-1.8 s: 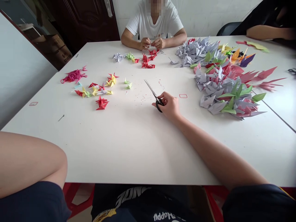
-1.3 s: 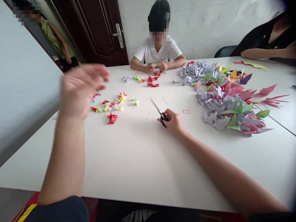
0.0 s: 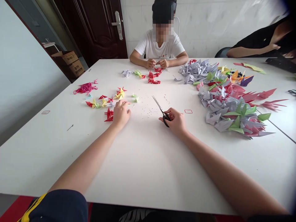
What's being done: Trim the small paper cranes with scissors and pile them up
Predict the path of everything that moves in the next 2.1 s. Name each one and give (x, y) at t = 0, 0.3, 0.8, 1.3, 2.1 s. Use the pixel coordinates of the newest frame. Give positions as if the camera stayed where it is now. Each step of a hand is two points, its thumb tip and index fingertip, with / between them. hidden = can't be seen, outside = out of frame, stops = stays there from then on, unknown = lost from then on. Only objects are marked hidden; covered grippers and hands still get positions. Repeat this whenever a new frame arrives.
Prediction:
left hand: (128, 109)/(131, 104) (128, 110)/(131, 105) (133, 109)/(137, 106) (131, 110)/(134, 104) (133, 110)/(136, 102)

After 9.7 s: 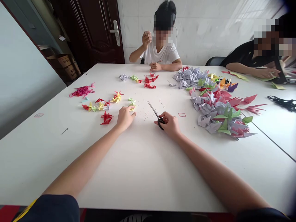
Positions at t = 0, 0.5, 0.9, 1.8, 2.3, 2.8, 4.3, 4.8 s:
black-handled scissors: (157, 115) (156, 115) (155, 117) (154, 118) (154, 118) (153, 121) stops
small yellow paper crane: (132, 109) (137, 111) (137, 113) (139, 116) (137, 112) (137, 109) (140, 114) (140, 111)
left hand: (135, 113)/(135, 108) (138, 112)/(137, 111) (135, 114)/(138, 112) (141, 117)/(142, 114) (139, 113)/(140, 111) (138, 110)/(136, 108) (141, 114)/(136, 107) (140, 112)/(140, 109)
right hand: (154, 122)/(160, 120) (154, 122)/(160, 120) (153, 124)/(158, 122) (153, 125)/(158, 122) (154, 124)/(157, 122) (154, 127)/(155, 123) stops

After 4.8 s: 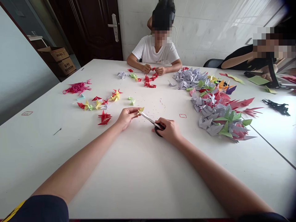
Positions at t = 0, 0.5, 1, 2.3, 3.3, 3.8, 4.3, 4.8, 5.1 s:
small yellow paper crane: (141, 111) (143, 112) (144, 113) (146, 115) (139, 108) stops
left hand: (141, 113)/(141, 109) (142, 113)/(141, 106) (143, 114)/(141, 106) (146, 116)/(144, 106) (139, 110)/(137, 106) stops

